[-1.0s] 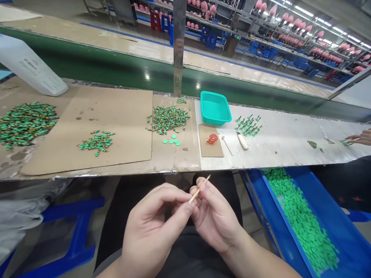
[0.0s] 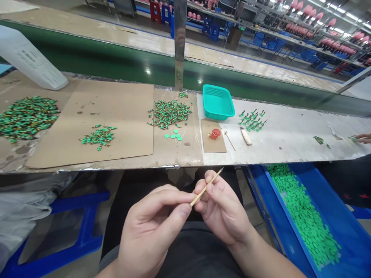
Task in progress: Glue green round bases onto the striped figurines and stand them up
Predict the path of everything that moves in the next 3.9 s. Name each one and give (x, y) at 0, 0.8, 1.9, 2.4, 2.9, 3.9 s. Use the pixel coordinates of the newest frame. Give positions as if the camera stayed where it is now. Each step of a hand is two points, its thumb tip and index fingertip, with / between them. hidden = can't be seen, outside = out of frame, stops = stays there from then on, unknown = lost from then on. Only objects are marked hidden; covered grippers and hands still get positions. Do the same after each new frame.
wooden glue applicator stick: (206, 188) (211, 187) (208, 175) (211, 173) (227, 176) (225, 160)
left hand: (192, 200)/(196, 201) (189, 202)/(187, 208) (185, 187)/(178, 189) unknown
right hand: (208, 183)/(210, 185) (207, 187)/(213, 187) (204, 179)/(204, 177) (205, 174)/(204, 164) (218, 166)/(211, 161) (212, 159)/(207, 160)

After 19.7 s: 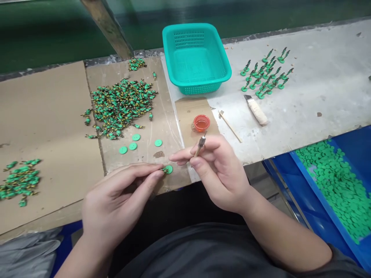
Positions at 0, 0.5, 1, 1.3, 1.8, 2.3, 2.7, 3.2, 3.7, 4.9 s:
wooden glue applicator stick: (198, 150) (200, 153) (196, 152) (191, 146) (168, 147) (155, 157) (153, 177) (168, 154) (163, 165) (152, 158)
left hand: (157, 172)/(161, 171) (160, 172)/(162, 170) (163, 172)/(166, 172) (164, 173)/(166, 173) (164, 174)/(169, 174) (161, 173)/(164, 172) (163, 174)/(166, 174) (163, 173)/(168, 172) (164, 173)/(166, 172) (162, 174)/(164, 169)
right hand: (189, 164)/(191, 158) (190, 166)/(192, 160) (193, 164)/(191, 166) (187, 164)/(187, 166) (174, 166)/(166, 166) (169, 175)/(158, 178) (176, 174)/(159, 179) (176, 169)/(160, 169) (175, 177)/(160, 179) (173, 170)/(156, 177)

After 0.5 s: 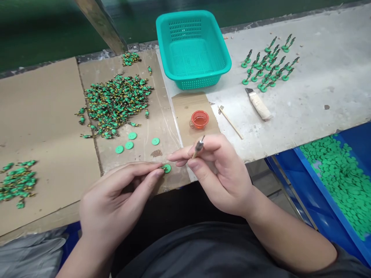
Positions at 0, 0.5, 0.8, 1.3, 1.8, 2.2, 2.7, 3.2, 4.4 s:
wooden glue applicator stick: (197, 151) (194, 150) (187, 145) (163, 146) (149, 157) (147, 178) (163, 153) (158, 165) (146, 158)
left hand: (157, 171)/(159, 170) (160, 172)/(163, 172) (161, 173)/(163, 173) (161, 173)/(166, 173) (158, 173)/(161, 172) (160, 174)/(163, 173) (160, 172)/(165, 171) (161, 173)/(163, 172) (159, 173)/(161, 169)
right hand: (187, 166)/(188, 159) (190, 164)/(188, 165) (184, 164)/(184, 166) (170, 166)/(161, 166) (165, 175)/(152, 179) (172, 175)/(155, 179) (172, 169)/(156, 169) (171, 177)/(155, 180) (169, 170)/(151, 178)

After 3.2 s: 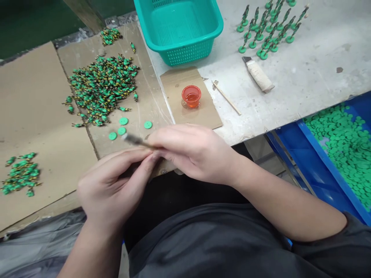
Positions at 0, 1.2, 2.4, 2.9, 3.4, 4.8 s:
wooden glue applicator stick: (144, 143) (130, 136) (179, 105) (183, 106) (182, 107) (182, 118)
green round base: hidden hidden (160, 156) (149, 165) hidden (121, 200)
green striped figurine: hidden hidden (153, 154) (140, 160) hidden (101, 192)
left hand: (154, 155)/(156, 154) (153, 156)/(154, 151) (148, 153)/(147, 152) (143, 153)/(136, 161) unknown
right hand: (159, 155)/(143, 159) (158, 148)/(139, 158) (167, 133)/(177, 140) (166, 139)/(175, 142) (166, 139)/(175, 142) (168, 142)/(176, 146)

